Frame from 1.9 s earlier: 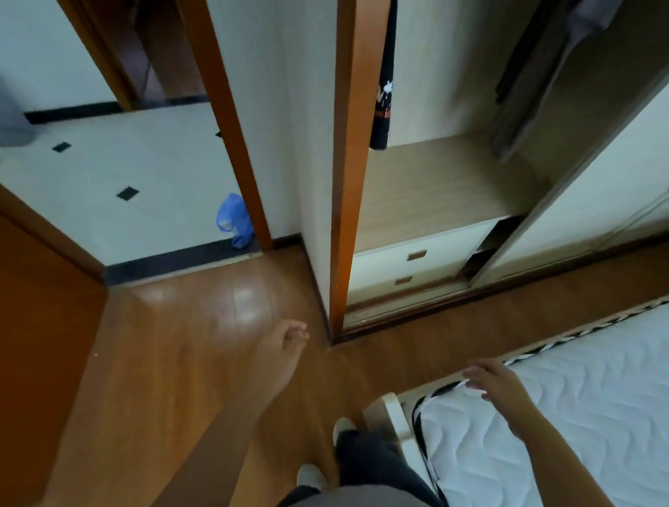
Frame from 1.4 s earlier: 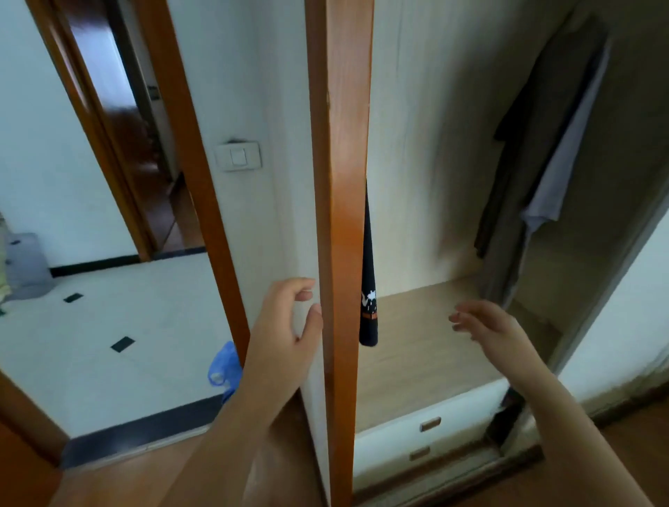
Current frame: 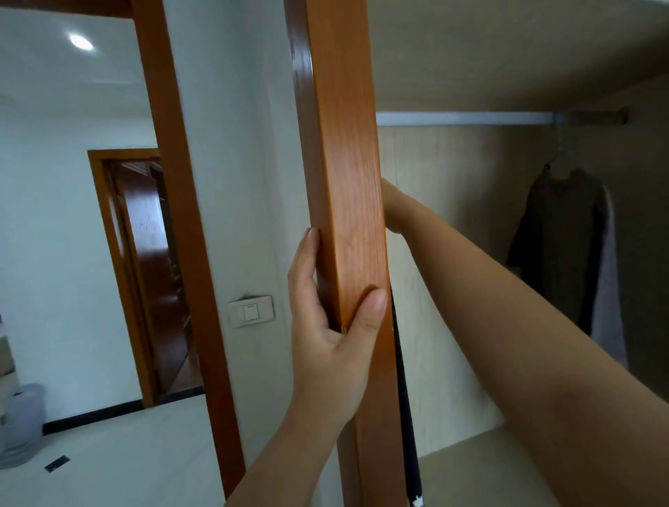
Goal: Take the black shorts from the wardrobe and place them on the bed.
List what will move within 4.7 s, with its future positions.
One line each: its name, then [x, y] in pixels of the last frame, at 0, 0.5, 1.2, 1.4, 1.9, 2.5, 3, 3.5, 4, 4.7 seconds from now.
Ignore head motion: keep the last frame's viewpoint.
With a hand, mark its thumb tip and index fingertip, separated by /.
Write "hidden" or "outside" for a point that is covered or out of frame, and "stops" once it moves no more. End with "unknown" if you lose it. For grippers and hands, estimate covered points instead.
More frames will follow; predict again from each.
black shorts on a purple hanger: [404, 429] [402, 381] outside outside outside hidden hidden hidden hidden hidden

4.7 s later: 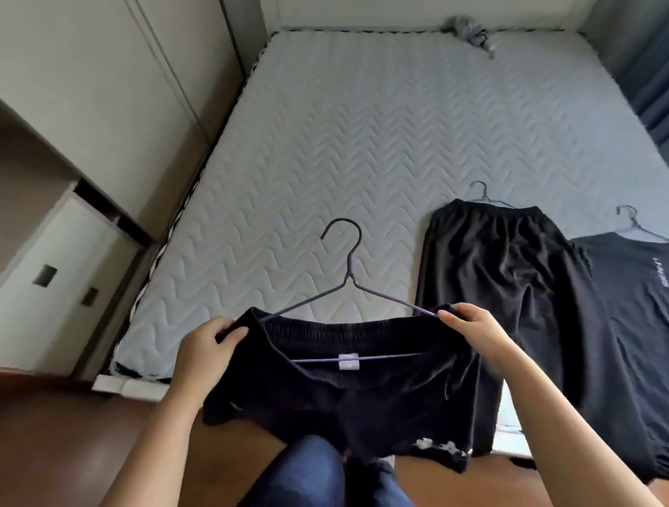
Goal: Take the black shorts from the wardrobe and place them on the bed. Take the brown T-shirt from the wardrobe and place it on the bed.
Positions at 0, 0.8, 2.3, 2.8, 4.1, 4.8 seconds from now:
black shorts on a purple hanger: [350, 402] [340, 325] [346, 312] stops
left hand: [243, 326]/[242, 328] [295, 213]/[290, 217] [242, 350]/[247, 346] [151, 495]/[160, 492] outside outside
right hand: [436, 313]/[437, 319] [408, 234]/[411, 235] [423, 336]/[424, 329] [384, 343]/[379, 350] outside/[1, 276] outside

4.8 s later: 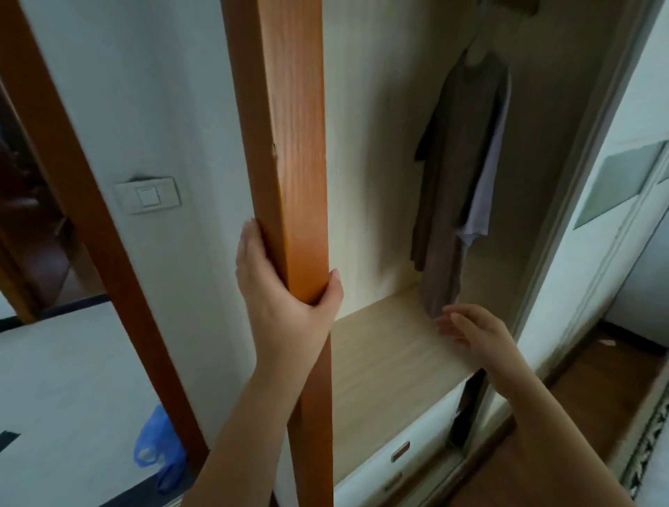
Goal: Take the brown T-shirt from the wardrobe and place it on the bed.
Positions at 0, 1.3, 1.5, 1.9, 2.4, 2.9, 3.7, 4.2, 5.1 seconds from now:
brown T-shirt on a blue hanger: [460, 178] [460, 178] [466, 170] [467, 163] [464, 139] [484, 233] outside outside hidden
left hand: [340, 265]/[257, 213] [418, 150]/[423, 139] [414, 138]/[416, 130] [407, 141]/[414, 131] [405, 152]/[417, 141] [447, 203]/[452, 195] [535, 344]/[528, 317] [614, 485]/[606, 489] unknown
right hand: [452, 315]/[441, 309] [515, 73]/[522, 65] [492, 60]/[497, 66] [501, 57]/[498, 59] [511, 47]/[507, 58] [565, 149]/[563, 163] outside outside unknown

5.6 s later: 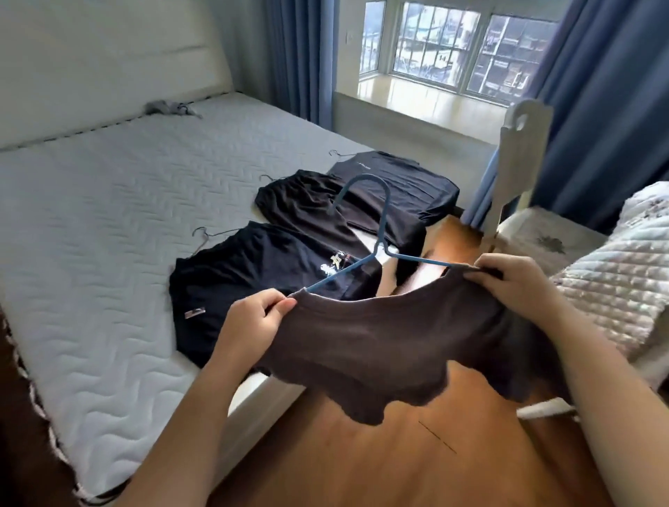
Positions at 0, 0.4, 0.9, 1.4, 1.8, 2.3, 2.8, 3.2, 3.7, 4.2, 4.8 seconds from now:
brown T-shirt on a blue hanger: [392, 345] [262, 390] [123, 413] [160, 362] [159, 323] [176, 336] [175, 334] [178, 346] stops
left hand: [291, 298]/[289, 312] [120, 382]/[115, 409] outside [14, 351]/[15, 363] [11, 307]/[14, 312] [72, 317]/[73, 321] [74, 320]/[75, 323] [90, 337]/[79, 336] [69, 441]/[73, 435] [111, 435]/[115, 433] [277, 365]/[284, 368]
right hand: [463, 277]/[471, 283] [306, 310]/[315, 314] [165, 297]/[173, 300] [190, 254]/[197, 257] [163, 222]/[171, 224] [184, 257]/[187, 260] [183, 257]/[184, 252] [206, 289]/[207, 282] [252, 358]/[259, 354] [330, 415]/[326, 411] [478, 481]/[473, 485]

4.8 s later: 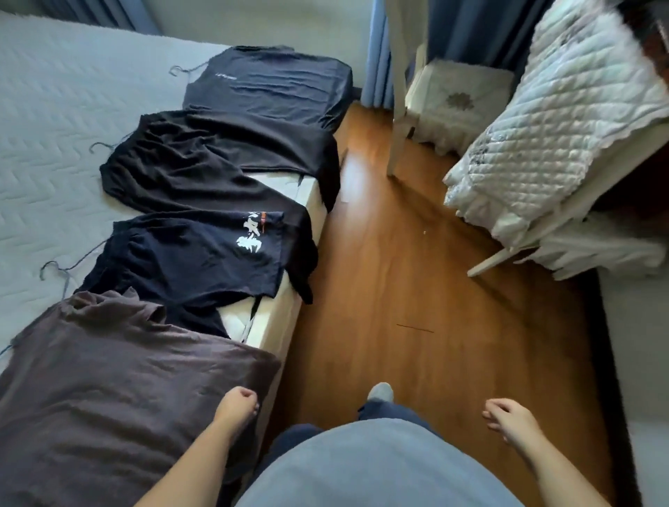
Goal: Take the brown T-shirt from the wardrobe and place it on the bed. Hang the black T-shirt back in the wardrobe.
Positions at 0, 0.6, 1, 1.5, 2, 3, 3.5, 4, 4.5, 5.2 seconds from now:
black Li-Ning T-shirt on a purple hanger: [274, 86] [274, 86] [274, 86] [274, 86] [274, 86] [274, 86] [260, 86] [259, 94] [271, 65] outside
left hand: [247, 404]/[257, 409] [297, 218]/[304, 219] [333, 120]/[337, 119] [328, 72]/[331, 68] [261, 75]/[261, 76] [236, 109]/[204, 116] [235, 105]/[203, 113] [240, 112]/[204, 117] [214, 61]/[203, 69] outside
right hand: [490, 409]/[485, 411] [455, 229]/[454, 234] [435, 110]/[430, 110] [389, 38]/[385, 36] [324, 38]/[320, 37] [227, 56]/[218, 51] [232, 48]/[233, 49] [232, 57]/[233, 57] [255, 24]/[255, 18] outside

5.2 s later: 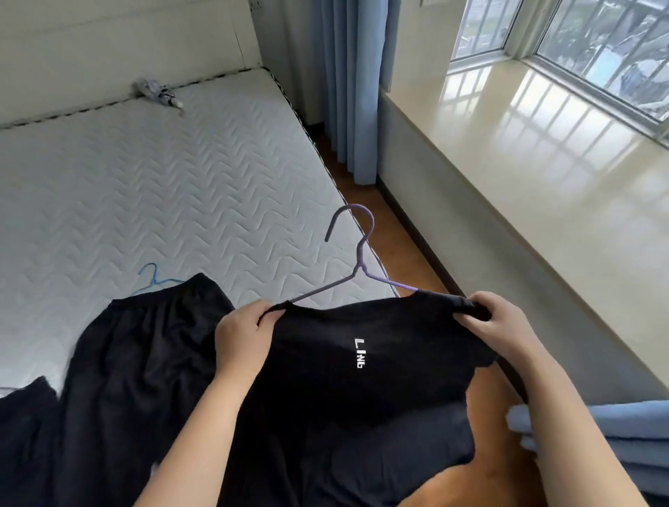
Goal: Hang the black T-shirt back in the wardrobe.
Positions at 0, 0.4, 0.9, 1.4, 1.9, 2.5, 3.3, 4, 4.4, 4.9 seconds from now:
black Li-Ning T-shirt on a purple hanger: [361, 397] [297, 484] outside outside outside outside outside outside outside hidden
left hand: [278, 305]/[275, 312] outside unknown
right hand: [456, 315]/[462, 316] [347, 334]/[362, 327] unknown

